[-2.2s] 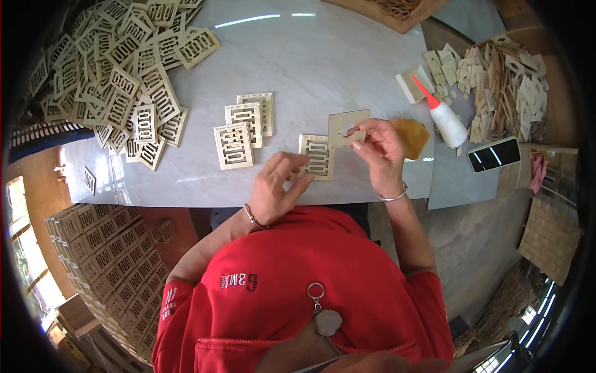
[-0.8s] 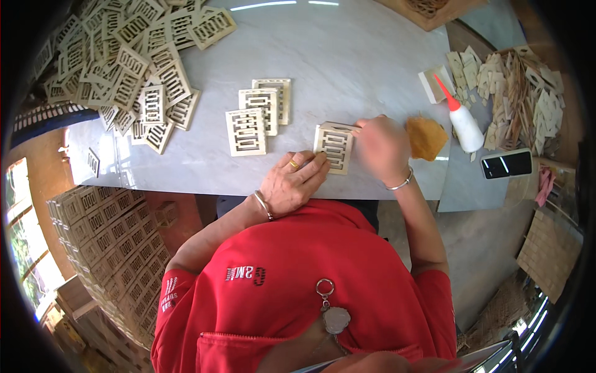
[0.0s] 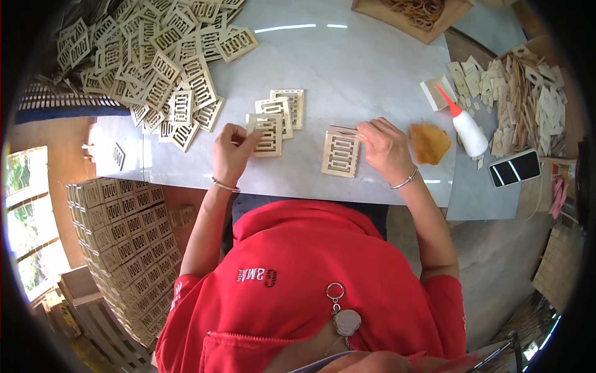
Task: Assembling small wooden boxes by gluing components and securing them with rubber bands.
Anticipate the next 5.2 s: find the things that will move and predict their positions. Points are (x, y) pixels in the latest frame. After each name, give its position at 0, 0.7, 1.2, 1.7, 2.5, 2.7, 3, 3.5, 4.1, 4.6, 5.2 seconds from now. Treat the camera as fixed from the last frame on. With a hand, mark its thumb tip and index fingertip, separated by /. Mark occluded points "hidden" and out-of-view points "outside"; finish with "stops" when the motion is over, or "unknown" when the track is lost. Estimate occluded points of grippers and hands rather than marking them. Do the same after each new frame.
slotted wooden panel: (265, 134) (317, 148) (326, 145) (327, 144) (324, 142) (325, 142) (326, 144) (326, 142) (321, 146) (323, 152) (323, 152)
left hand: (259, 134)/(246, 138) (309, 145)/(300, 148) (329, 153)/(320, 140) (327, 150)/(318, 145) (317, 150)/(313, 142) (319, 150)/(314, 142) (320, 153)/(316, 146) (323, 149)/(318, 140) (332, 149)/(312, 138) (274, 133)/(266, 123) (253, 145)/(248, 134)
right hand: (362, 134)/(367, 137) (362, 137)/(361, 133) (357, 138)/(360, 136) (358, 143)/(357, 138) (357, 137)/(360, 134) (358, 136)/(360, 133) (358, 142)/(358, 138) (358, 145)/(358, 137) (349, 140)/(353, 128) (393, 309)/(387, 281) (294, 323)/(293, 296)

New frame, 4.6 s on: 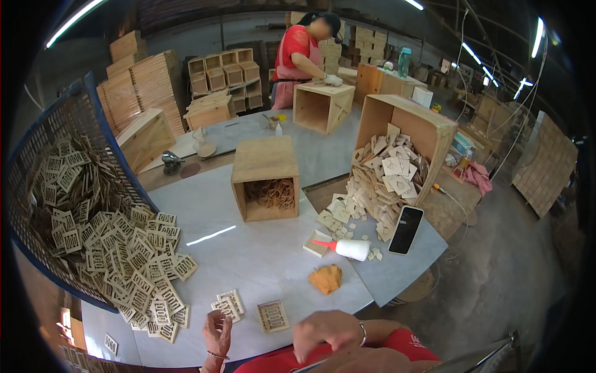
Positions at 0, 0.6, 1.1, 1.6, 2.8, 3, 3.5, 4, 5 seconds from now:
square wooden base plate with a hole: (270, 303) (270, 303) (270, 303) (270, 303) (274, 300) (273, 301) (266, 300) (252, 301) (252, 301)
slotted wooden panel: (223, 310) (223, 310) (223, 310) (226, 308) (300, 309) (299, 310) (296, 311) (296, 312) hidden
slotted wooden panel: (234, 300) (234, 300) (234, 300) (234, 300) (234, 300) (234, 300) (234, 300) (234, 300) (293, 305)
left hand: (229, 319)/(222, 314) (218, 330)/(212, 324) (225, 325)/(205, 307) (233, 327)/(209, 300) (270, 301)/(262, 298) (271, 301)/(263, 299) (272, 301)/(264, 297) (246, 308)/(228, 286) (244, 311)/(243, 299)
right hand: (309, 358)/(294, 347) outside outside/(342, 372) (297, 336)/(291, 335) (296, 317)/(300, 315) (293, 320)/(297, 319) (291, 321)/(292, 317) (318, 324)/(316, 304) (293, 323)/(277, 295)

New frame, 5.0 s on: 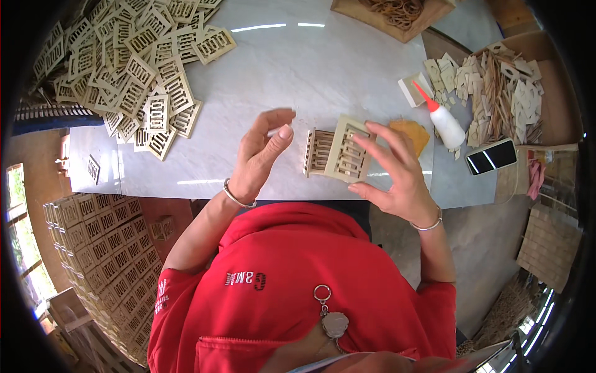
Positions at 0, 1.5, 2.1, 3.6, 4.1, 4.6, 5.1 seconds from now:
square wooden base plate with a hole: (324, 131) hidden hidden (315, 134) (318, 129) (311, 137) (311, 135)
slotted wooden panel: (309, 152) (311, 140) hidden (298, 133) (302, 127) (295, 132) (296, 126)
slotted wooden panel: (351, 149) (331, 155) (323, 194) (321, 118) (326, 111) (314, 118) (317, 114)
left hand: (296, 139)/(295, 116) (312, 156)/(305, 148) (305, 193)/(300, 184) (290, 162)/(296, 118) (293, 157)/(297, 111) (276, 165)/(281, 121) (269, 170)/(257, 117)
right hand: (356, 187)/(362, 136) (352, 162)/(351, 144) (342, 199)/(342, 179) (330, 164)/(337, 122) (335, 162)/(338, 123) (346, 149)/(350, 112) (398, 29)/(393, 15)

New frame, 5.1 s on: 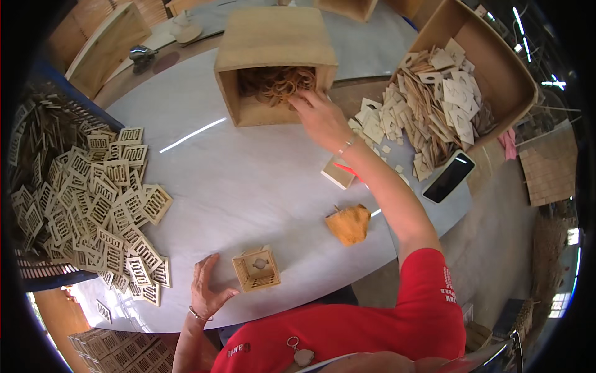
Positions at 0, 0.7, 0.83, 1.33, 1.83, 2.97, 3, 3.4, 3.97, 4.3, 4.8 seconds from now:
bunch of rubber bands: (287, 88) (272, 133) stops
rubber band: hidden (268, 164) (267, 166) (253, 196) (260, 282) hidden hidden hidden hidden hidden hidden
rubber band: hidden hidden hidden hidden (286, 159) (286, 159) (286, 159) (282, 159) (248, 257) (250, 259) (268, 282)
rubber band: hidden hidden hidden hidden (268, 173) (268, 173) (268, 173) (273, 171) (240, 187) stops
left hand: (242, 295)/(215, 256) (237, 286)/(220, 261) (233, 284)/(219, 262) (210, 251)/(196, 229) (226, 281)/(216, 293) (246, 276)/(247, 270) (246, 276)/(246, 270) (222, 257)/(218, 250) (251, 270)/(245, 253) (242, 291)/(224, 276) (252, 289)/(238, 286)
right hand: (302, 113)/(291, 102) (285, 160)/(284, 156) (284, 167)/(284, 163) (260, 197)/(262, 194) (284, 266)/(304, 259) (291, 222)/(287, 220) (287, 210)/(284, 207) (283, 170)/(282, 166) (260, 257)/(260, 250) (295, 273)/(298, 256) (292, 280)/(299, 271)

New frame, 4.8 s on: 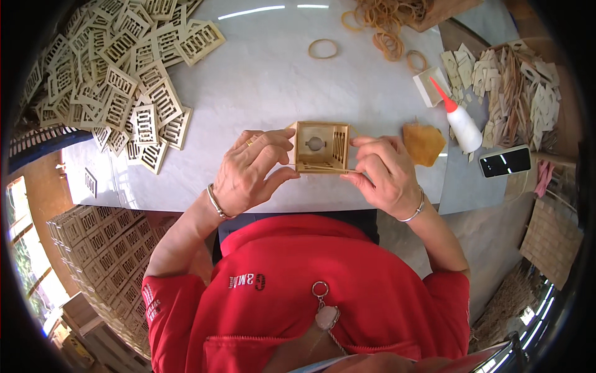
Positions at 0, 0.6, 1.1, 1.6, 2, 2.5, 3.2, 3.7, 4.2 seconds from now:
slotted wooden panel: (323, 125) (322, 124) (324, 124) (325, 125) (323, 126) (335, 125) (308, 125) (307, 124) (313, 123)
left hand: (294, 173)/(281, 162) (294, 168)/(296, 162) (296, 172)/(308, 152) (289, 127)/(290, 114) (300, 119)/(299, 119) (320, 129)/(321, 119) (304, 146)/(295, 117) (303, 148)/(294, 121) (340, 167)/(333, 168)
right hand: (345, 178)/(363, 168) (352, 173)/(359, 164) (350, 159)/(353, 152) (360, 129)/(351, 128) (346, 119)/(343, 124) (342, 145)/(345, 119) (321, 133)/(322, 115) (318, 127)/(322, 117) (334, 121)/(339, 117)

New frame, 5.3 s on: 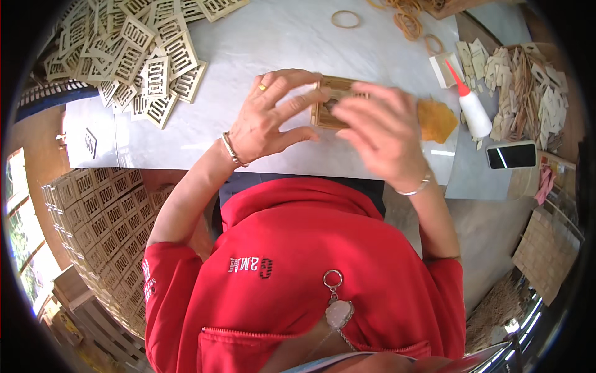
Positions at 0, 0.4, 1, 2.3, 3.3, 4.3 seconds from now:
square wooden base plate with a hole: (332, 104) (322, 94) (242, 85) (280, 108) (283, 110) hidden
slotted wooden panel: (329, 122) (324, 108) (246, 102) (285, 127) (288, 133) hidden
slotted wooden panel: hidden (297, 83) (211, 96) (258, 112) (262, 119) hidden
slotted wooden panel: hidden (348, 83) (251, 70) (303, 99) (307, 109) hidden
slotted wooden panel: (337, 82) (322, 64) (218, 65) (275, 86) (283, 91) hidden
orange cloth: (437, 121) (395, 128) (311, 133) (426, 121) stops
left hand: (312, 136)/(324, 90) (303, 115)/(295, 57) (234, 116)/(204, 76) (267, 139)/(248, 89) (260, 139)/(254, 90) (154, 221)/(151, 223)
right hand: (355, 127)/(355, 110) (396, 140)/(397, 120) (325, 134)/(318, 114) (320, 133)/(305, 76) (312, 127)/(299, 80) (393, 89)/(389, 73)

